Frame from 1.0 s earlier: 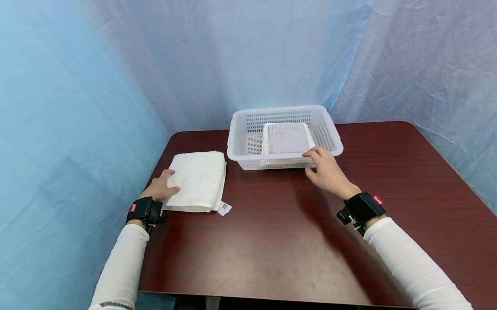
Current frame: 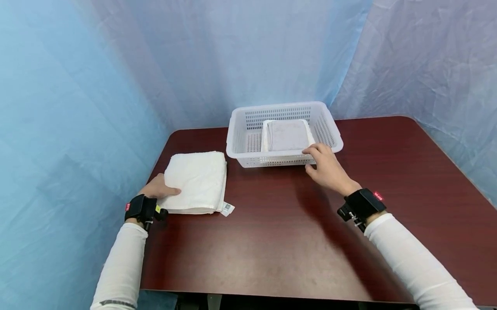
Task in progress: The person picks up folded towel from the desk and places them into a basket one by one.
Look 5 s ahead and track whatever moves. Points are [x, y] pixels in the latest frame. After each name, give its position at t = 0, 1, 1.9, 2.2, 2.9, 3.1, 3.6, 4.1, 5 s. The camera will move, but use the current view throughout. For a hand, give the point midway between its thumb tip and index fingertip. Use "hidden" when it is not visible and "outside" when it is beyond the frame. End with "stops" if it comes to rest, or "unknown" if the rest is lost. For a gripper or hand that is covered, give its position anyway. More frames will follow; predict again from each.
folded white towel with tag: [195, 182] [197, 189] [203, 197] [207, 198] [218, 201] [221, 201] [227, 201] [230, 202] [236, 201]
left hand: [179, 185] [177, 191] [183, 195] [185, 195] [198, 197] [199, 198] [206, 198] [209, 198] [213, 196]

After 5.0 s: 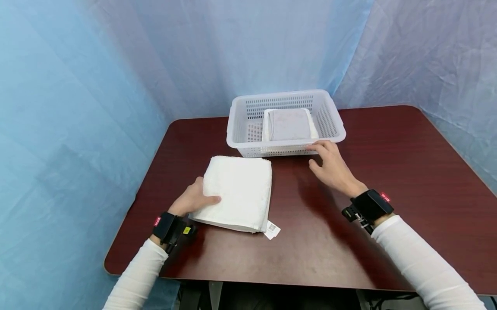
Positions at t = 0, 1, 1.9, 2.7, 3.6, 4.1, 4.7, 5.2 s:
folded white towel with tag: [237, 193] [240, 192] [248, 191] [254, 192] [262, 192] [265, 192] [268, 192] [271, 192]
left hand: [214, 188] [217, 187] [225, 186] [231, 184] [237, 184] [241, 183] [244, 183] [247, 184]
right hand: [310, 154] [308, 178] [309, 180] [310, 180] [310, 177] stops

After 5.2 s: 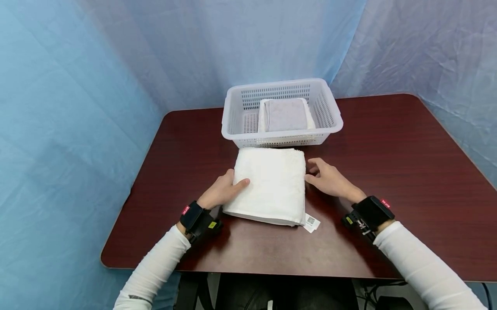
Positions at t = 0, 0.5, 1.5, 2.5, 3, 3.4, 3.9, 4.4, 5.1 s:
folded white towel with tag: [268, 185] [271, 186] [273, 187] [274, 187] [275, 186] [274, 187] [276, 186] [279, 179] [283, 166]
left hand: [243, 177] [245, 178] [248, 181] [249, 181] [249, 181] [248, 178] [251, 175] [256, 174] [257, 163]
right hand: [309, 167] [308, 168] [304, 172] [297, 173] [296, 171] [298, 171] [299, 176] [304, 168] [312, 151]

